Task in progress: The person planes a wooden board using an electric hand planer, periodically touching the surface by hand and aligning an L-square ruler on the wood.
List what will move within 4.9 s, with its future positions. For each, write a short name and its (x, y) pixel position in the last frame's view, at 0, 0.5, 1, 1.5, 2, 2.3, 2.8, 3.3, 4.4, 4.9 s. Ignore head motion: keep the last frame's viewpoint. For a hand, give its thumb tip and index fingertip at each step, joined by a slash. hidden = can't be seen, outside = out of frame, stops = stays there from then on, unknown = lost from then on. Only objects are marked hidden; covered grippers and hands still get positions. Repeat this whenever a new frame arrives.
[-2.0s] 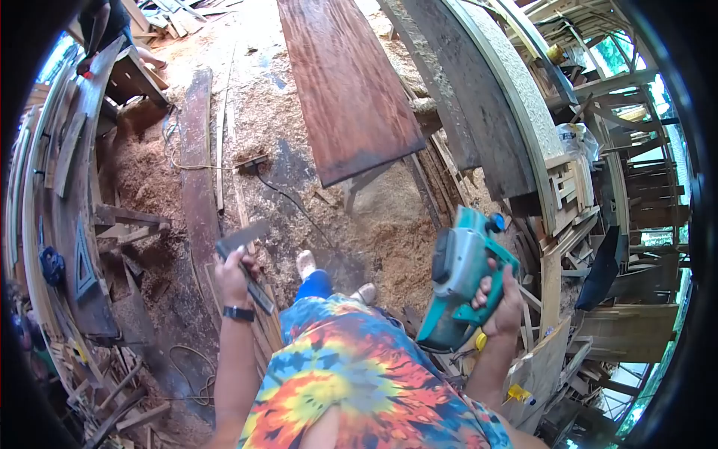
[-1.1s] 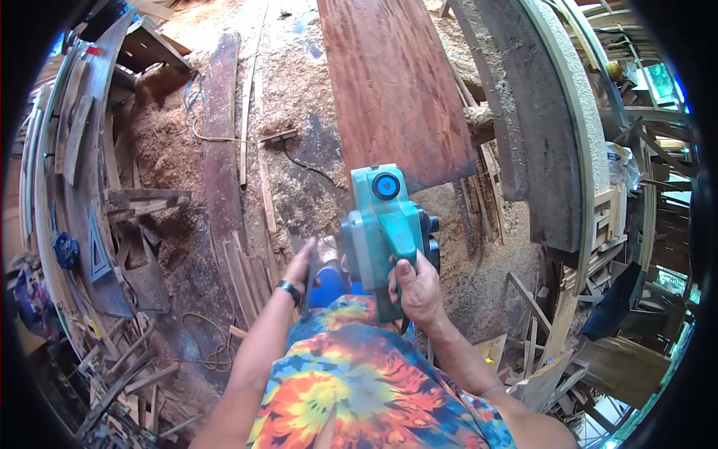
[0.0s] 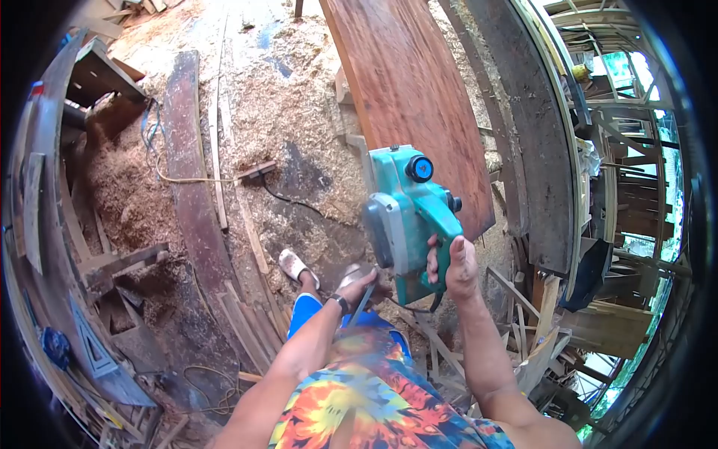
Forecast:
teal electric hand planer: (411, 222) (388, 125) (352, 15) outside outside outside outside hidden outside hidden
metal L-square ruler: (365, 297) (317, 263) (254, 186) (244, 54) (231, 1) outside outside outside outside outside
left hand: (374, 267)/(389, 289) (324, 242)/(333, 267) (259, 152)/(276, 178) (254, 30)/(264, 56) outside outside outside outside outside outside
right hand: (465, 235)/(432, 244) (430, 92)/(408, 124) outside/(362, 7) outside outside outside unknown

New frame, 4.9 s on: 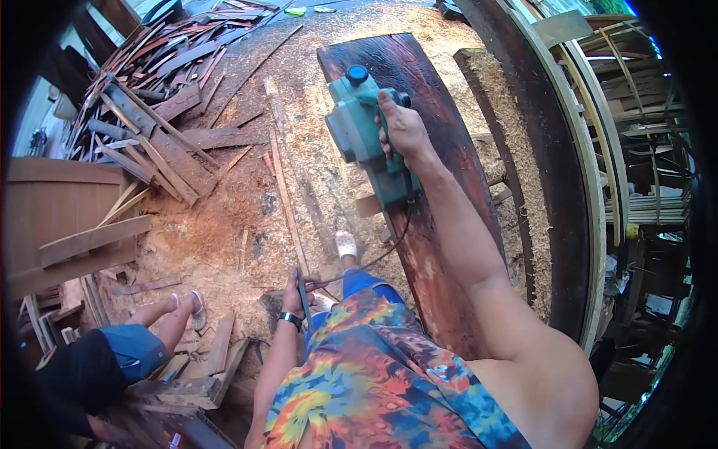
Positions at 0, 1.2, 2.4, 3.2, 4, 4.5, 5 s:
teal electric hand planer: (370, 132) (463, 366) outside outside outside outside outside
metal L-square ruler: (302, 292) (301, 335) (406, 381) (423, 415) outside outside outside
left hand: (289, 266)/(315, 278) (292, 313)/(304, 311) (432, 374)/(424, 374) (426, 417)/(420, 416) outside outside outside
right hand: (382, 94)/(380, 124) (462, 379)/(470, 367) outside outside outside outside outside

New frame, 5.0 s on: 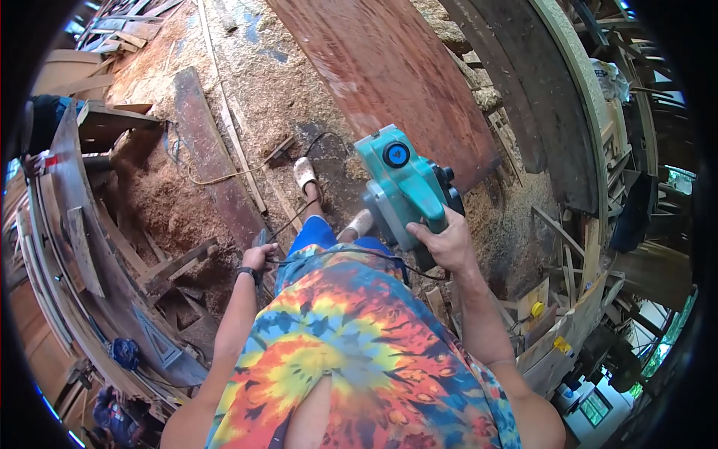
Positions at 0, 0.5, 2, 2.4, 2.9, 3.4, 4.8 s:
teal electric hand planer: (406, 193) (352, 102) outside outside outside hidden hidden
metal L-square ruler: (261, 247) (249, 229) (181, 67) (185, 21) (188, 1) outside (177, 5)
left hand: (275, 244)/(272, 253) (261, 222)/(262, 232) (192, 56)/(193, 64) (196, 12)/(195, 20) outside/(197, 1) outside (178, 7)/(176, 11)
right hand: (412, 226)/(417, 214) (355, 120)/(364, 111) outside outside unknown

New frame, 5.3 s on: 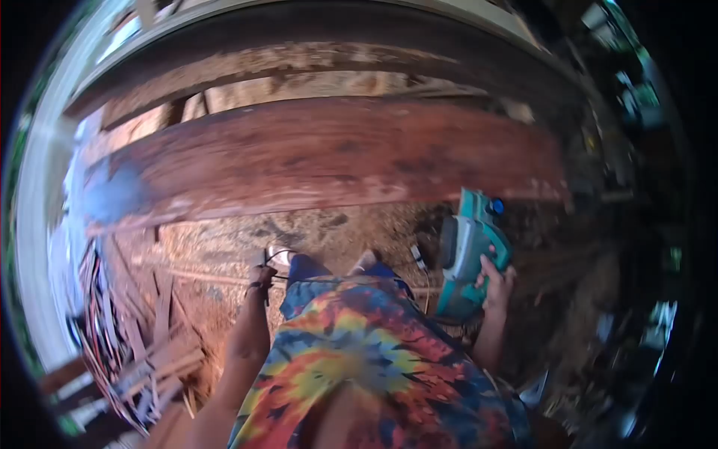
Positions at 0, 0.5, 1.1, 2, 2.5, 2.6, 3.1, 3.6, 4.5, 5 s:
teal electric hand planer: (471, 254) (516, 324) (567, 256) (573, 151) (579, 147) (578, 145) (566, 137) (536, 123) (518, 120) (573, 142)
metal L-square ruler: (265, 265) (329, 244) (398, 246) (478, 247) (521, 233) (528, 226) (526, 207) (518, 206) (515, 237) (533, 225)
left hand: (274, 269)/(273, 272) (339, 246)/(335, 248) (413, 227)/(410, 229) (480, 242)/(482, 243) (520, 227)/(515, 227) (526, 218)/(520, 219) (524, 192)/(522, 197) (526, 193)/(516, 198) (512, 226)/(510, 230) (530, 214)/(526, 218)
right hand: (483, 257)/(488, 247) (532, 323)/(531, 324) (577, 255)/(576, 258) (584, 151)/(580, 161) (592, 140)/(585, 147) (591, 138)/(584, 145) (580, 127)/(572, 134) (537, 107)/(536, 117) (517, 100)/(513, 110) (589, 135)/(581, 141)

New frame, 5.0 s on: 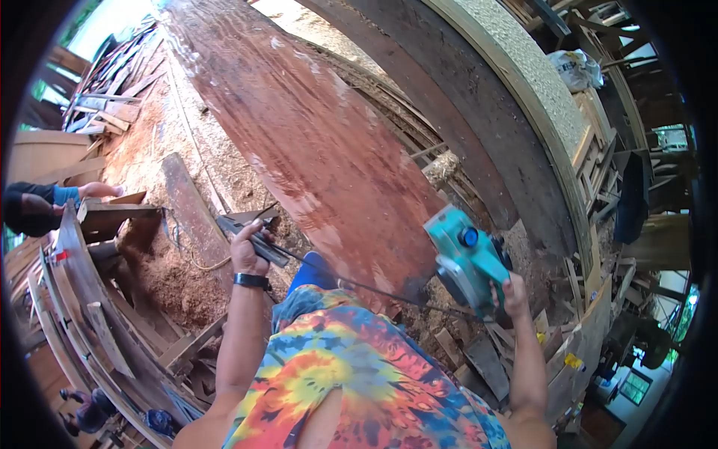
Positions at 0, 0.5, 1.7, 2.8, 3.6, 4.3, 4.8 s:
teal electric hand planer: (469, 262) (432, 197) (272, 33) (446, 216) (260, 25) outside outside
metal L-square ruler: (249, 236) (235, 204) (161, 194) (194, 162) (159, 136) (140, 135) (129, 143)
left hand: (257, 221)/(253, 221) (245, 191)/(239, 192) (159, 176)/(165, 177) (197, 145)/(201, 148) (163, 125)/(163, 128) (144, 126)/(146, 127) (130, 131)/(132, 133)
right hand: (509, 280)/(493, 286) (475, 210)/(462, 225) outside/(273, 20) (489, 229)/(475, 251) (276, 2)/(282, 28) outside outside

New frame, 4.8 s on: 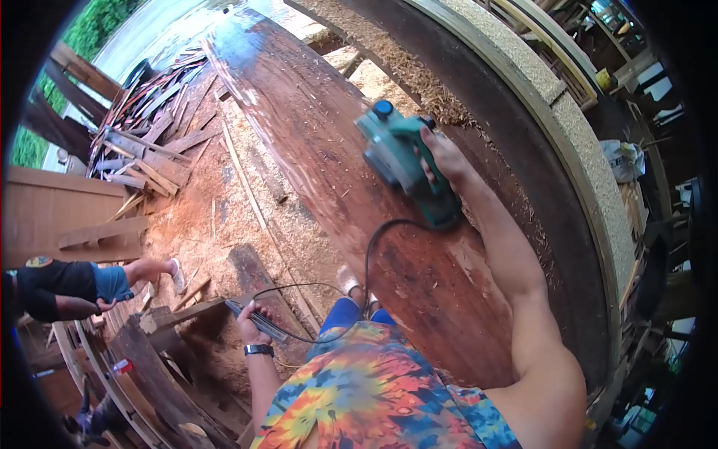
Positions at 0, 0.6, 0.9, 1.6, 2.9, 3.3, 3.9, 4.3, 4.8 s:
teal electric hand planer: (409, 161) (465, 221) (388, 125) (272, 28) (342, 81) (268, 23) (238, 6) (258, 18) (262, 18)
metal L-square ruler: (256, 320) (251, 282) (249, 240) (215, 212) (215, 200) (202, 171) (194, 164) (196, 193) (201, 172)
left hand: (250, 302)/(254, 304) (248, 263)/(251, 266) (248, 221)/(250, 225) (213, 198)/(217, 202) (213, 186)/(215, 191) (203, 162)/(202, 166) (191, 157)/(196, 159) (187, 187)/(188, 187) (200, 167)/(199, 168)
right hand: (424, 127)/(418, 153) (505, 231)/(486, 246) (420, 116)/(413, 144) (263, 2)/(268, 18) (364, 61)/(370, 97) (279, 4)/(282, 22) outside (266, 3)/(271, 17) (269, 3)/(276, 20)

